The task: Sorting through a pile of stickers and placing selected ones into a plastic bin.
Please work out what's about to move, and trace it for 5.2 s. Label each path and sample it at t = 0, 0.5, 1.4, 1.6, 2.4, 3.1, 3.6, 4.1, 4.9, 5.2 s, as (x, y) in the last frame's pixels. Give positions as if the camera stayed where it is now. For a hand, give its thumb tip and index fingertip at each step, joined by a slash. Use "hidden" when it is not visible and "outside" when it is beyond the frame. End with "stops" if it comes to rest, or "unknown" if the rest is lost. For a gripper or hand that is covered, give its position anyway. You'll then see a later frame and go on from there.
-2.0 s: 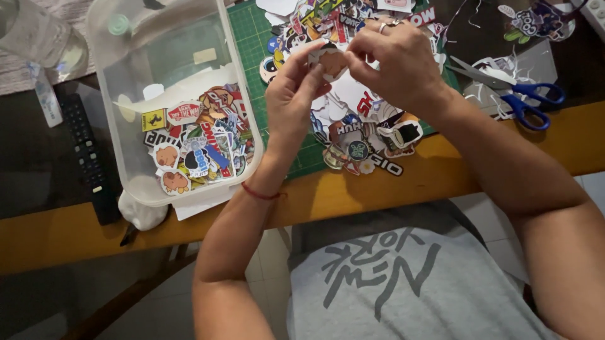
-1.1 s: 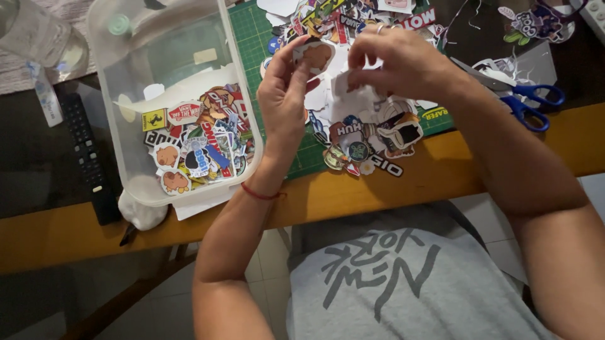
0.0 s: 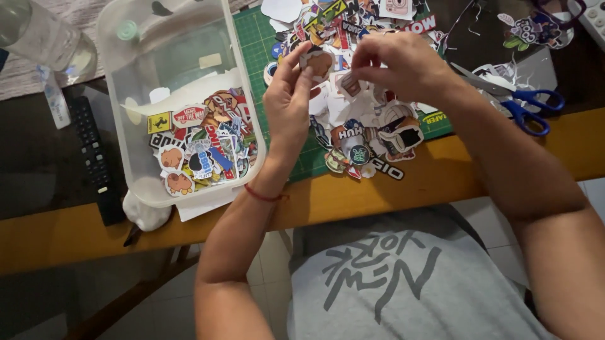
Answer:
stack of stickers with brown capybara sticker: (318, 65) (328, 72) (318, 65) (330, 71) (309, 62) (305, 59) (320, 69) (305, 64) stops
white sticker with red drawing: (347, 84) (329, 70) (318, 64) hidden hidden hidden hidden hidden hidden hidden
small white and red sticker: hidden hidden (351, 67) (334, 70) (310, 60) (306, 58) hidden hidden hidden hidden
avocado sticker: hidden hidden hidden hidden hidden (349, 86) (333, 70) (313, 72) stops
left hand: (312, 70)/(307, 44) (327, 78)/(328, 53) (319, 74)/(319, 48) (332, 80)/(335, 57) (311, 72)/(308, 46) (305, 67)/(305, 45) (326, 76)/(328, 51) (309, 72)/(305, 44) stops
right hand: (355, 72)/(356, 67) (344, 68)/(350, 62) (357, 67)/(361, 63) (344, 72)/(359, 69) (331, 106)/(332, 72) (349, 71)/(341, 63) (329, 75)/(331, 75) (334, 76)/(344, 71) (341, 115)/(344, 82) (342, 88)/(349, 81)

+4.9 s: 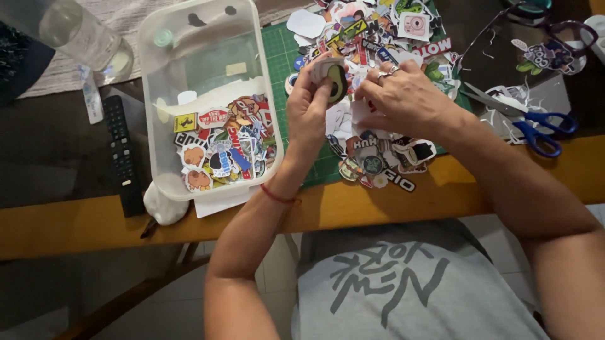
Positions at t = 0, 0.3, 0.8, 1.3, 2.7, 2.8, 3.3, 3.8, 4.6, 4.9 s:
stack of stickers with brown capybara sticker: (328, 76) (329, 76) (339, 83) (334, 80) (329, 74) (329, 74) (339, 81) (352, 91) (357, 91) (334, 78)
avocado sticker: (335, 83) (336, 84) (346, 97) (341, 93) hidden hidden hidden hidden hidden hidden
round pink sticker: hidden hidden hidden hidden (364, 88) (364, 88) (372, 78) (363, 90) (360, 87) (337, 74)
left hand: (330, 83)/(330, 56) (330, 84)/(330, 56) (344, 88)/(347, 67) (339, 85)/(341, 64) (333, 82)/(336, 63) (334, 81)/(336, 63) (345, 89)/(346, 67) (353, 93)/(358, 69) (363, 99)/(368, 74) (342, 87)/(341, 62)
right hand: (357, 127)/(361, 96) (359, 102)/(366, 95) (356, 79)/(362, 81) (351, 91)/(353, 79) (371, 73)/(378, 74) (372, 71)/(379, 74) (375, 64)/(381, 64) (366, 72)/(377, 74) (352, 88)/(374, 63) (360, 80)/(374, 66)

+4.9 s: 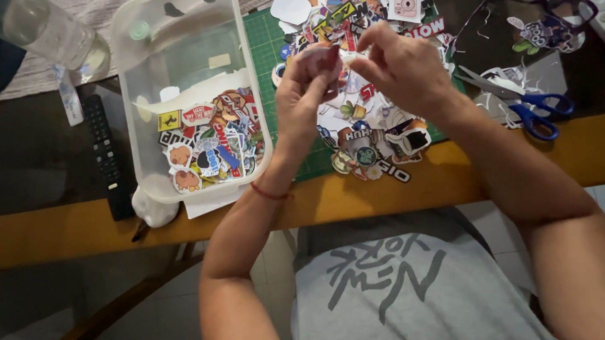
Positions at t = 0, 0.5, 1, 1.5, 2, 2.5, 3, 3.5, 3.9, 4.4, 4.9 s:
stack of stickers with brown capybara sticker: (321, 66) (320, 65) (341, 78) (319, 63) (320, 64) (320, 64) (341, 78) (309, 63) (321, 67) (308, 113) hidden
round pink sticker: (324, 62) (324, 62) hidden hidden hidden hidden hidden (319, 58) (331, 65) (258, 107) (191, 146)
potted plant sticker: (353, 110) (348, 92) (343, 70) (323, 57) (323, 58) (323, 58) hidden hidden hidden hidden hidden
long red lettered sticker: (368, 93) (369, 93) (369, 93) (370, 93) (368, 95) (366, 89) (348, 83) (307, 63) (320, 70) (247, 109) (177, 147)
left hand: (330, 76)/(327, 49) (317, 74)/(323, 56) (346, 83)/(350, 71) (326, 71)/(325, 54) (323, 70)/(324, 53) (323, 70)/(324, 51) (342, 80)/(346, 66) (309, 68)/(311, 51) (321, 71)/(325, 57) (304, 112)/(317, 103) (214, 122)/(221, 114)
right hand: (350, 67)/(363, 52) (357, 97)/(357, 91) (350, 73)/(360, 62) (373, 100)/(374, 85) (370, 100)/(370, 89) (371, 90)/(365, 83) (360, 69)/(359, 62) (357, 59)/(355, 49) (344, 94)/(348, 69) (348, 81)/(355, 75) (350, 81)/(356, 76)

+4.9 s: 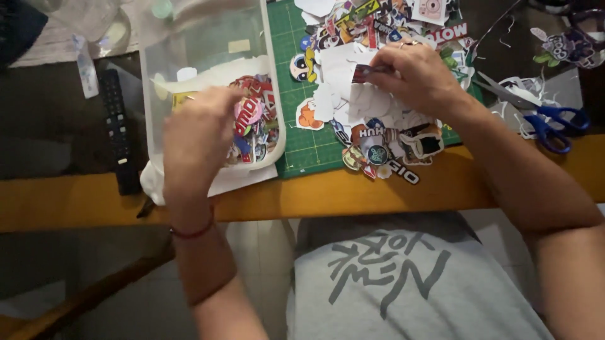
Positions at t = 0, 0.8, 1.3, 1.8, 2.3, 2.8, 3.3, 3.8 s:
dark red and blue sticker: (363, 74) (364, 64) (368, 86) (200, 99) hidden hidden hidden hidden
small round grey sticker: hidden hidden hidden (375, 83) (380, 78) (388, 48) (352, 57) (329, 47)
left hand: (233, 105)/(240, 98) (284, 108)/(274, 75) (368, 95)/(364, 90) (186, 96)/(192, 101) (189, 111)/(179, 104) (385, 92)/(365, 36) (349, 65)/(359, 43) (326, 53)/(331, 27)
right hand: (370, 77)/(375, 73) (371, 70)/(377, 80) (371, 107)/(371, 104) (370, 72)/(371, 86) (375, 65)/(376, 76) (388, 50)/(383, 43) (375, 56)/(377, 49) (354, 96)/(359, 73)

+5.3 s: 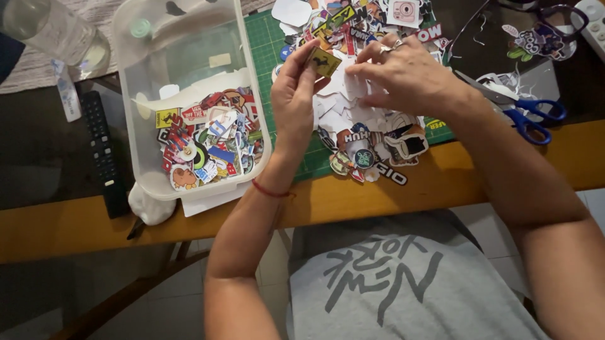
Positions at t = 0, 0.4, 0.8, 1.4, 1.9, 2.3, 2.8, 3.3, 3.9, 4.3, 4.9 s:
stack of stickers with yellow Ferrari sticker: (324, 62) (326, 63) (327, 66) (339, 72) (338, 71) (339, 69) (325, 63) (325, 63) (339, 70) (340, 71) (323, 63)
black and yellow sticker: hidden hidden (360, 99) (344, 63) (337, 65) (337, 62) (323, 56) (323, 56) hidden hidden hidden
small white text sticker: hidden hidden hidden hidden hidden hidden hidden hidden (346, 54) (342, 57) (320, 51)
left hand: (314, 66)/(317, 43) (315, 66)/(318, 44) (316, 67)/(319, 44) (329, 71)/(331, 47) (330, 72)/(331, 48) (330, 71)/(331, 46) (322, 68)/(318, 45) (323, 68)/(319, 44) (329, 72)/(329, 47) (327, 69)/(333, 50) (315, 67)/(314, 42)
right hand: (361, 107)/(348, 69) (361, 97)/(357, 76) (362, 91)/(362, 81) (357, 62)/(359, 59) (365, 51)/(360, 48) (354, 68)/(344, 54) (358, 77)/(350, 57) (360, 94)/(359, 81) (358, 57)/(361, 50) (356, 56)/(355, 55) (364, 107)/(358, 78)

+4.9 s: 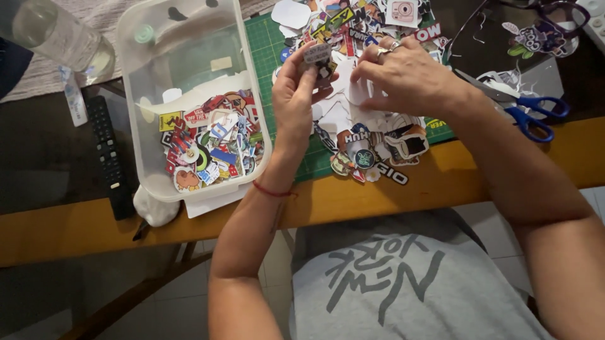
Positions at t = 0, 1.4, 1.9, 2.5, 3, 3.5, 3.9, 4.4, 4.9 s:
stack of stickers with yellow Ferrari sticker: (320, 64) (305, 56) (301, 55) (314, 59) (329, 66) (325, 67) (324, 65) (316, 60) (325, 62)
orange capybara sticker with green turtle: hidden hidden hidden (351, 54) (339, 57) (326, 67) (326, 65) (317, 59) (327, 62)
small dark figure sticker: hidden hidden hidden hidden hidden hidden hidden (348, 86) (361, 72)
left hand: (313, 69)/(312, 44) (303, 67)/(301, 42) (299, 64)/(298, 42) (312, 67)/(308, 42) (316, 66)/(322, 46) (323, 72)/(323, 50) (318, 73)/(323, 56) (314, 72)/(311, 51) (323, 75)/(320, 56)
right hand: (363, 107)/(357, 78) (335, 83)/(320, 69) (328, 99)/(311, 79) (362, 50)/(368, 43) (352, 58)/(351, 70) (359, 58)/(356, 44) (353, 64)/(350, 59) (350, 104)/(341, 73) (365, 63)/(365, 57)

